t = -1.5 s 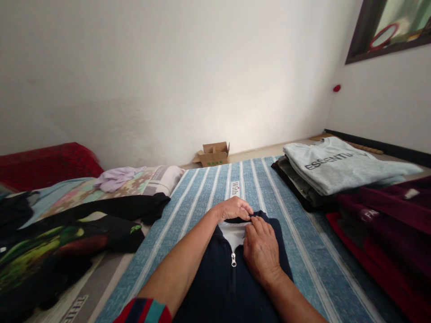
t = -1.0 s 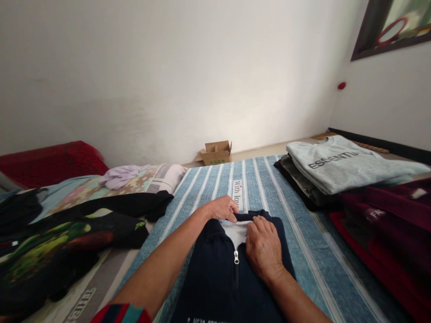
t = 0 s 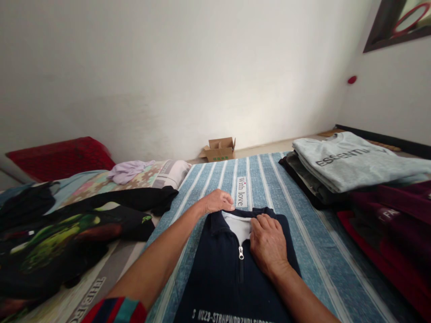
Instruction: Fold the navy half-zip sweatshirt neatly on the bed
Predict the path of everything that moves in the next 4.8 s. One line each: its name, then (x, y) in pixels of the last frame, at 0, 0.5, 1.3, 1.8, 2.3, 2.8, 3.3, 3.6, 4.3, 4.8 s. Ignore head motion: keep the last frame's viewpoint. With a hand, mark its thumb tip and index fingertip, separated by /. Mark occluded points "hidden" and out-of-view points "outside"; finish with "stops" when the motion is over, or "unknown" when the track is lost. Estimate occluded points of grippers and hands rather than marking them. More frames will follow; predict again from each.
left hand: (233, 210)/(232, 207) (227, 209)/(228, 208) (220, 210)/(224, 210) (220, 209)/(224, 210) (224, 206)/(227, 208) (240, 224)/(236, 212) (256, 218)/(262, 219) (258, 216)/(263, 217) (262, 212)/(264, 211) (262, 207)/(259, 212)
right hand: (255, 229)/(251, 226) (256, 229)/(251, 228) (256, 229)/(251, 228) (255, 229)/(251, 229) (255, 229)/(252, 227) (255, 228)/(252, 226) (267, 225)/(264, 217) (267, 241)/(268, 226) (273, 241)/(265, 237) (270, 243)/(262, 241)

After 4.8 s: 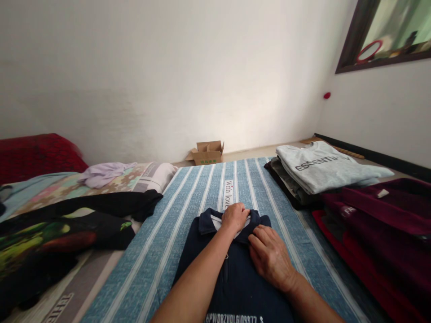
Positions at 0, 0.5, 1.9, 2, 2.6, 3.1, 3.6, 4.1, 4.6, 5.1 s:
navy half-zip sweatshirt: (230, 274) (230, 276) (229, 292) (230, 293) (230, 286) (229, 283) stops
left hand: (248, 210)/(246, 215) (247, 208)/(245, 212) (207, 248)/(211, 249) (207, 248)/(211, 251) (200, 246)/(209, 244) (210, 239)/(218, 234) (206, 231)/(215, 233) (207, 231)/(213, 235) (207, 224)/(213, 225) (208, 221)/(218, 209)
right hand: (254, 244)/(247, 243) (249, 248)/(244, 244) (245, 246)/(249, 254) (243, 246)/(248, 255) (208, 237)/(221, 243) (212, 241)/(220, 242) (213, 238)/(220, 242) (216, 242)/(224, 247) stops

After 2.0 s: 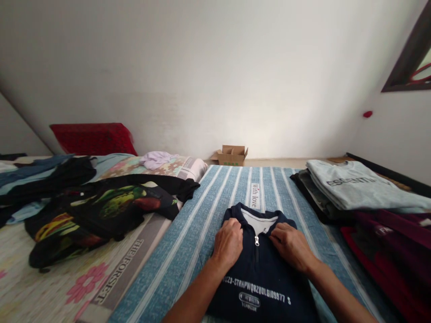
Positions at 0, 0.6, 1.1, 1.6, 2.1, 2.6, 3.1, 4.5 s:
left hand: (240, 229)/(242, 232) (234, 226)/(240, 227) (241, 223)/(247, 222) (237, 216)/(244, 220) (239, 217)/(243, 221) (239, 212)/(242, 214) (241, 208)/(248, 202) (245, 216)/(241, 206)
right hand: (271, 234)/(274, 243) (240, 221)/(250, 230) (243, 225)/(248, 228) (243, 223)/(248, 229) (246, 227)/(253, 232) (247, 227)/(251, 231) (246, 227)/(252, 231) (246, 226)/(249, 229)

